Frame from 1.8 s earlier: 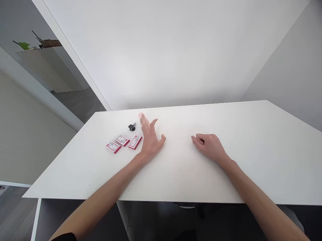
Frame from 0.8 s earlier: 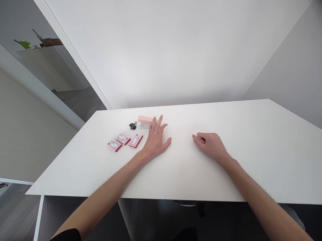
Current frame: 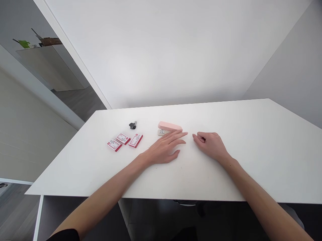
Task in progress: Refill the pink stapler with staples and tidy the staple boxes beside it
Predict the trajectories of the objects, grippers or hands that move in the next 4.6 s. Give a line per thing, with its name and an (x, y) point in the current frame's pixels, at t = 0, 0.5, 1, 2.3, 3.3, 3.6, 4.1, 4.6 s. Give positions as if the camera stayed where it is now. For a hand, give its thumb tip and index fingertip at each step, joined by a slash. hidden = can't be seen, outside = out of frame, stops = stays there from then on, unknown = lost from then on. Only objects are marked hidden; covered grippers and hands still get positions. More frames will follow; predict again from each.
pink stapler: (170, 128) (174, 130) (184, 137) (187, 140) stops
left hand: (178, 149)/(186, 145) (164, 134)/(166, 130) (178, 142)/(178, 142) (182, 146)/(180, 146) (182, 145)/(178, 142) (177, 138)/(176, 138) (166, 132)/(166, 132) (144, 139)/(136, 135)
right hand: (195, 137)/(208, 142) (196, 134)/(204, 140) (185, 142)/(183, 130) (187, 140)/(186, 136) (204, 124)/(203, 124) (204, 124)/(205, 124) (209, 127)/(208, 125) (211, 130)/(210, 125)

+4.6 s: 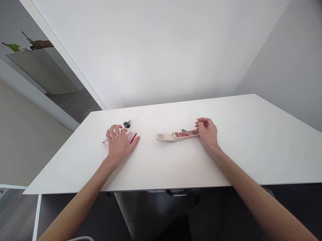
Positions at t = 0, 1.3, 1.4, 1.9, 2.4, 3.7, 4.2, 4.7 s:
red and white staple box: (131, 137) (171, 154) (171, 154) (172, 154) (178, 147) (177, 154) (139, 142) (126, 137)
left hand: (137, 137)/(129, 134) (172, 160)/(171, 149) (173, 160)/(172, 149) (174, 160)/(173, 149) (168, 154)/(171, 144) (171, 160)/(172, 150) (136, 145)/(133, 138) (144, 148)/(143, 145)
right hand: (199, 125)/(198, 121) (183, 154)/(180, 153) (183, 154)/(180, 152) (182, 155)/(178, 155) (190, 148)/(187, 149) (186, 152)/(182, 148) (187, 152)/(184, 149) (181, 155)/(178, 151)

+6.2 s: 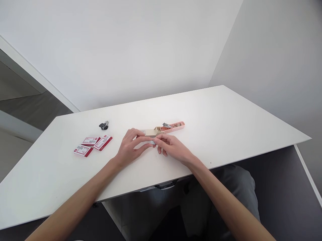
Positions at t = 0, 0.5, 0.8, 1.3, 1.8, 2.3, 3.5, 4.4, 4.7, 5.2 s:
pink stapler: (160, 130) (159, 130) (159, 131) (159, 132) (158, 132) (158, 132) (159, 130) (159, 132) (168, 130) (169, 130)
red and white staple box: (103, 143) (103, 143) (103, 143) (103, 143) (103, 143) (103, 143) (103, 143) (103, 143) (103, 143) (112, 141)
small strip of silver staples: (154, 145) (161, 131) (169, 125) (166, 125) (166, 126) hidden hidden hidden hidden hidden
left hand: (151, 143)/(152, 140) (145, 134)/(145, 129) (144, 134)/(144, 131) (144, 134)/(144, 131) (144, 134)/(144, 132) (145, 134)/(145, 132) (148, 141)/(147, 136) (146, 139)/(146, 134) (132, 140)/(131, 133) (115, 156)/(115, 146)
right hand: (153, 139)/(153, 146) (163, 133)/(163, 134) (172, 126)/(170, 126) (170, 125)/(168, 127) (170, 126)/(168, 128) (169, 126)/(167, 128) (158, 126)/(159, 121) (166, 135)/(168, 133) (175, 137)/(177, 132) (176, 139)/(177, 133)

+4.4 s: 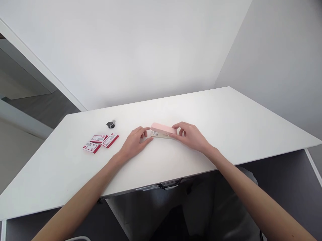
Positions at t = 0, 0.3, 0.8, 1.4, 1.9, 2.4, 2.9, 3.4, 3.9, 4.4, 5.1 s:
pink stapler: (164, 131) (174, 129) (174, 129) (176, 129) stops
red and white staple box: (110, 140) (110, 140) (121, 139) (178, 137) (176, 133) stops
red and white staple box: (99, 139) (99, 139) (99, 139) (99, 139) (99, 139) (99, 139) (100, 137) (100, 137) (162, 132) (169, 132) (169, 138)
red and white staple box: (92, 147) (92, 147) (92, 147) (92, 147) (92, 147) (92, 147) (95, 145) (96, 145) (153, 133) (161, 130) (168, 132)
left hand: (152, 137)/(151, 132) (138, 138)/(137, 131) (121, 152)/(121, 143) (166, 148)/(169, 135) (155, 153)/(158, 141) (143, 144)/(147, 140) (107, 142)/(98, 135) (108, 139)/(94, 134) (161, 141)/(159, 125) (170, 142)/(167, 119) (168, 147)/(163, 122)
right hand: (171, 134)/(173, 133) (180, 136)/(182, 132) (181, 138)/(182, 133) (178, 146)/(178, 136) (181, 147)/(182, 132) (194, 99)/(191, 98) (183, 104)/(179, 104) (179, 109)/(176, 110) (180, 111)/(177, 111) (180, 112)/(177, 112) (175, 116)/(172, 117)

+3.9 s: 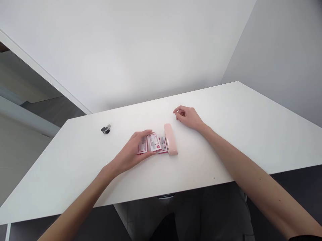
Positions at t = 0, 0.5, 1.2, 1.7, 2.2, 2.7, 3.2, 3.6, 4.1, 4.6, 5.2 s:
red and white staple box: (154, 142) (161, 144) (162, 149) (162, 152) stops
red and white staple box: (143, 145) (149, 144) (160, 143) stops
black binder clip: (106, 129) (106, 129) (106, 129) (106, 129) (106, 129) (106, 129) (106, 129) (105, 130) (129, 130) (158, 131) (160, 135)
left hand: (153, 152)/(152, 133) (162, 154)/(158, 128) (161, 158)/(156, 130) (165, 156)/(159, 131) (166, 156)/(162, 138) (166, 155)/(161, 140) (168, 156)/(159, 145) (116, 135)/(110, 126) (123, 143)/(121, 127) (144, 141)/(147, 124) (150, 142)/(152, 128)
right hand: (177, 115)/(174, 115) (177, 116)/(174, 116) (169, 122)/(168, 122) (168, 134)/(161, 130) (169, 133)/(162, 131) (169, 133)/(163, 130) (170, 132)/(163, 130) (170, 131)/(164, 129) (169, 130)/(163, 129) stops

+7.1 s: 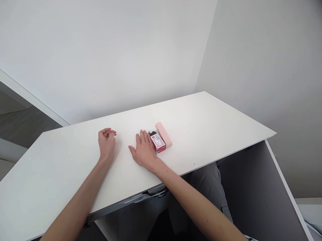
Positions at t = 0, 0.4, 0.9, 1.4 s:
pink stapler: (164, 135) (178, 127) (202, 118) (216, 113)
red and white staple box: (162, 151) (176, 142) (198, 130) (213, 126)
red and white staple box: (161, 149) (176, 140) (199, 128) (213, 124)
red and white staple box: (158, 141) (173, 134) (197, 122) (211, 118)
black binder clip: (152, 133) (166, 126) (189, 117) (202, 113)
left hand: (114, 136)/(110, 130) (116, 135)/(112, 130) (120, 135)/(117, 130) (126, 137)/(126, 133)
right hand: (130, 146)/(137, 134) (147, 136)/(152, 127) (171, 123)/(175, 117) (185, 117)/(187, 112)

